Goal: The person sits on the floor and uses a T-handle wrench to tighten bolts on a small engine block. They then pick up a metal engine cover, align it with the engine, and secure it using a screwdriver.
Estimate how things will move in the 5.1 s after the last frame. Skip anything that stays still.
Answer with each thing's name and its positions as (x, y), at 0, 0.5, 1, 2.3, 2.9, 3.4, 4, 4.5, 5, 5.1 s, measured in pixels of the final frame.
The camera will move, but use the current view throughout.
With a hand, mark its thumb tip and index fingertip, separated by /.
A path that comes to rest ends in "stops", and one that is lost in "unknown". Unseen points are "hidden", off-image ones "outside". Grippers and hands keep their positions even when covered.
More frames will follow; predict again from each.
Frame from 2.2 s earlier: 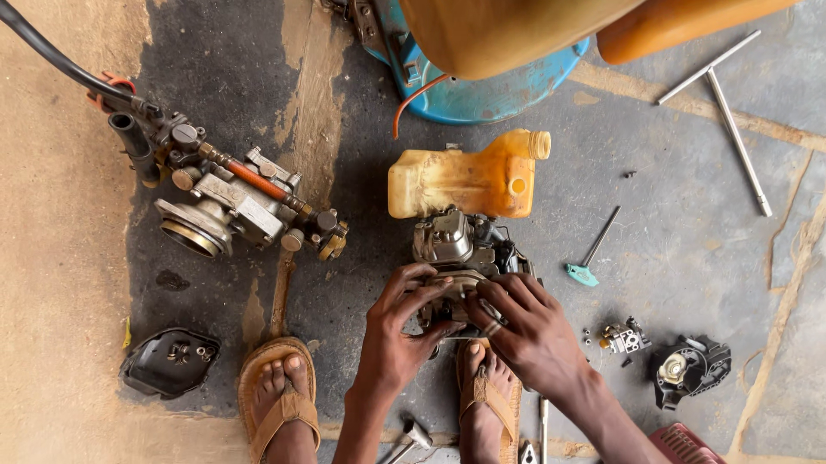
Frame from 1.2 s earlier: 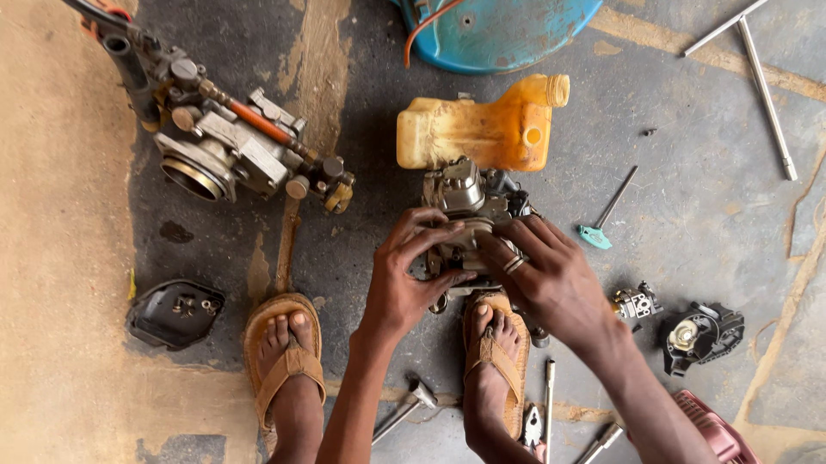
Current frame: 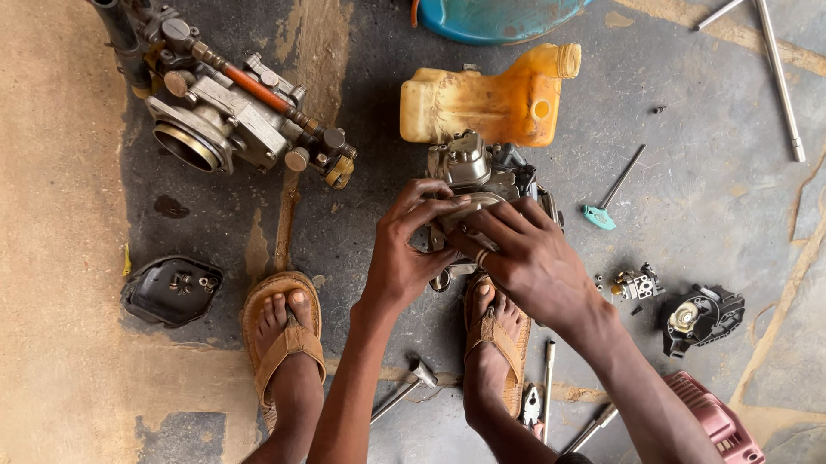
silver metal engine cover: (469, 214) (461, 213) (459, 215) (459, 208) (461, 204) (456, 209) (453, 206) (457, 205) (490, 214) (492, 213)
left hand: (470, 247)/(466, 204) (470, 251)/(467, 201) (471, 248)/(463, 202) (469, 242)/(464, 200) (466, 242)/(466, 198) (470, 244)/(461, 202) (470, 247)/(463, 199) (468, 242)/(462, 201) (483, 244)/(473, 194) (484, 245)/(478, 192)
right hand: (477, 257)/(454, 239) (466, 244)/(448, 230) (467, 246)/(453, 235) (474, 245)/(450, 226) (477, 249)/(451, 220) (471, 242)/(452, 226) (471, 241)/(452, 227) (468, 240)/(458, 219) (589, 209)/(594, 183) (591, 206)/(598, 185)

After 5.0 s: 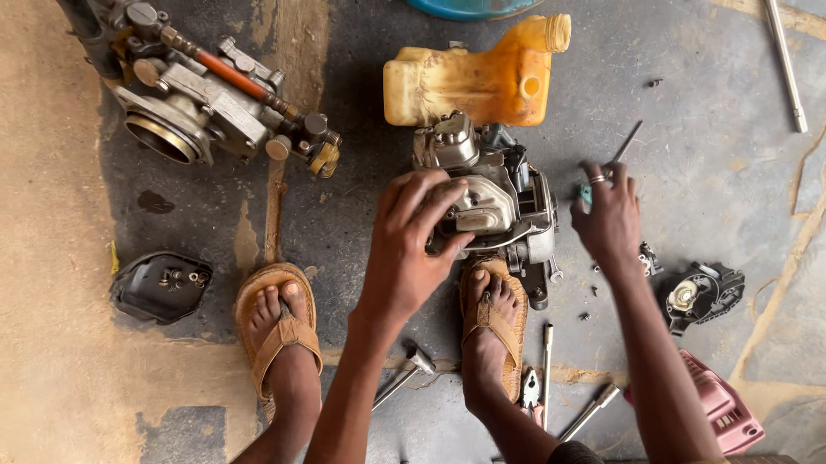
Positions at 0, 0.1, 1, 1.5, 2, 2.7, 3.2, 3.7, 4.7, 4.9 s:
teal-handled T-handle screwdriver: (599, 178) (600, 178) (546, 290) (536, 271) (464, 294) (441, 272) (487, 273) (466, 265) (425, 249) (412, 222)
silver metal engine cover: (480, 206) (481, 205) (481, 208) (479, 209) (483, 189) (489, 187) (491, 189) (466, 170) (445, 164) (441, 163)
left hand: (474, 237)/(461, 185) (474, 238)/(467, 184) (478, 236)/(471, 183) (482, 237)/(474, 182) (489, 220)/(481, 169) (497, 216)/(486, 163) (500, 213)/(491, 163) (455, 207)/(450, 157) (421, 190)/(420, 146) (419, 199)/(426, 142)
right hand: (582, 198)/(587, 171) (584, 195)/(591, 173) (538, 293)/(565, 273) (537, 260)/(537, 257) (453, 314)/(433, 288) (454, 295)/(444, 274) (467, 292)/(460, 270) (449, 298)/(441, 246) (407, 255)/(407, 212) (410, 263)/(388, 223)

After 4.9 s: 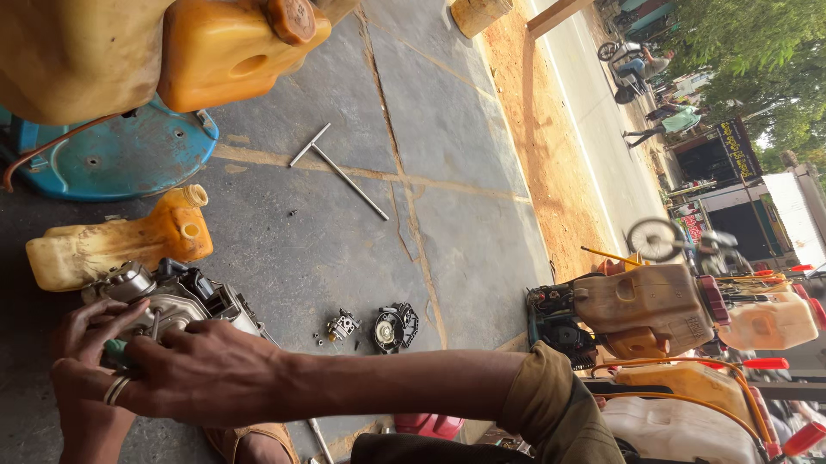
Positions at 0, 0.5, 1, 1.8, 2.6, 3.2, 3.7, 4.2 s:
teal-handled T-handle screwdriver: (120, 349) (124, 352) (128, 354) (130, 344) hidden hidden (166, 351) (135, 389)
silver metal engine cover: (168, 317) (169, 313) (168, 321) (167, 311) (162, 306) (168, 321) (178, 334) (186, 335)
left hand: (158, 356)/(144, 306) (160, 350)/(145, 312) (161, 367)/(147, 311) (157, 354)/(146, 311) (174, 352)/(152, 310) (170, 343)/(145, 299) (172, 352)/(154, 309) (186, 351)/(161, 314)
right hand: (142, 394)/(106, 369) (145, 393)/(130, 364) (150, 405)/(109, 383) (158, 392)/(110, 368) (137, 401)/(123, 365) (178, 391)/(158, 381) (162, 432)/(155, 438) (115, 411)/(103, 415)

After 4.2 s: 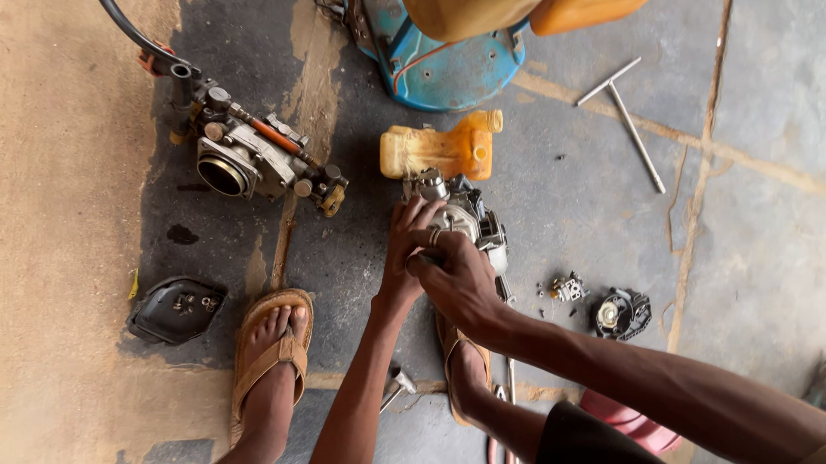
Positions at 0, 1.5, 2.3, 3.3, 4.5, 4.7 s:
teal-handled T-handle screwdriver: (430, 255) hidden (439, 220) (432, 289) (443, 286) (435, 286)
left hand: (449, 239)/(441, 201) (448, 245)/(427, 216) (438, 244)/(430, 216) (443, 258)/(438, 235) (457, 260)/(441, 222) (456, 269)/(436, 210)
right hand: (417, 266)/(403, 263) (407, 247)/(405, 266) (425, 236)/(419, 250) (422, 319)/(413, 300) (449, 312)/(423, 287) (444, 297)/(444, 280)

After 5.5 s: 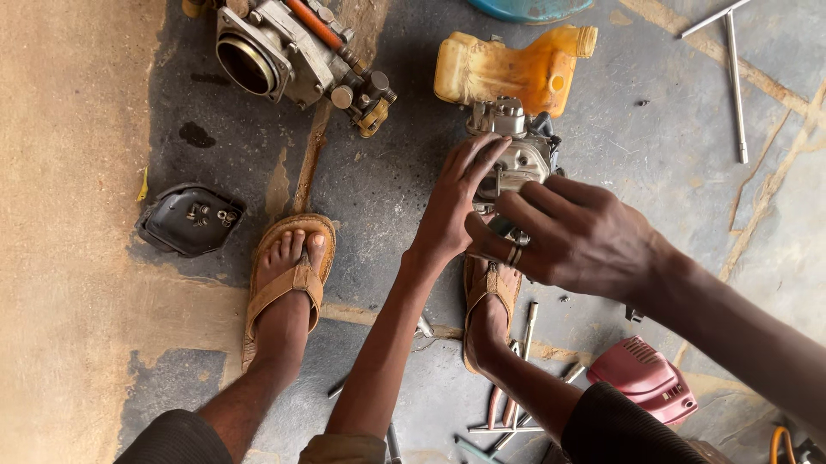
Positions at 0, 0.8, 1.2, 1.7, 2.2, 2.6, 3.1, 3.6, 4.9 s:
teal-handled T-handle screwdriver: (501, 226) (489, 218) (479, 205) (487, 222) (493, 219) (505, 200) (484, 224) (480, 236) (490, 234)
silver metal engine cover: (516, 170) (522, 170) (518, 165) (523, 162) (515, 172) (521, 153) (519, 174) (519, 165) (519, 175)
left hand: (503, 217)/(506, 135) (512, 205)/(508, 133) (510, 196)/(501, 137) (511, 199)/(507, 138) (505, 200)/(502, 137) (514, 217)/(504, 139) (514, 211)/(502, 142) (498, 205)/(500, 143) (518, 219)/(497, 148)
right hand: (499, 233)/(472, 218) (482, 225)/(475, 194) (471, 214)/(469, 217) (467, 243)/(468, 231) (506, 226)/(469, 199) (488, 254)/(490, 220) (492, 240)/(472, 227) (481, 250)/(509, 223) (493, 256)/(490, 249)

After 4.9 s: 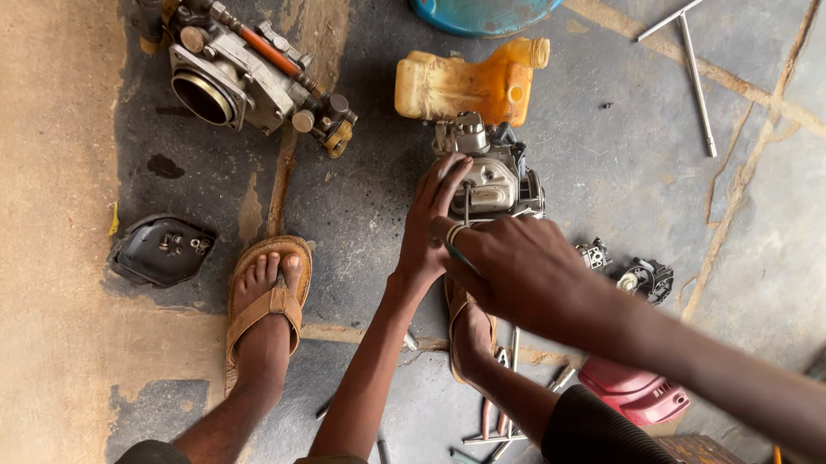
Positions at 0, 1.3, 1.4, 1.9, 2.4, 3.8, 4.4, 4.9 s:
teal-handled T-handle screwdriver: (462, 245) (470, 218) (470, 226) (456, 238) (466, 213) (473, 264) (470, 225) (465, 221)
left hand: (490, 228)/(464, 161) (489, 231)/(464, 163) (482, 227)/(465, 161) (493, 223)/(465, 162) (488, 220)/(462, 161) (495, 232)/(470, 166) (454, 212)/(466, 163) (485, 213)/(475, 157)
right hand: (465, 267)/(463, 260) (473, 285)/(470, 265) (485, 272)/(465, 253) (462, 268)/(434, 228) (470, 247)/(476, 267) (477, 293)/(468, 267) (491, 253)/(472, 249) (466, 287)/(479, 279)

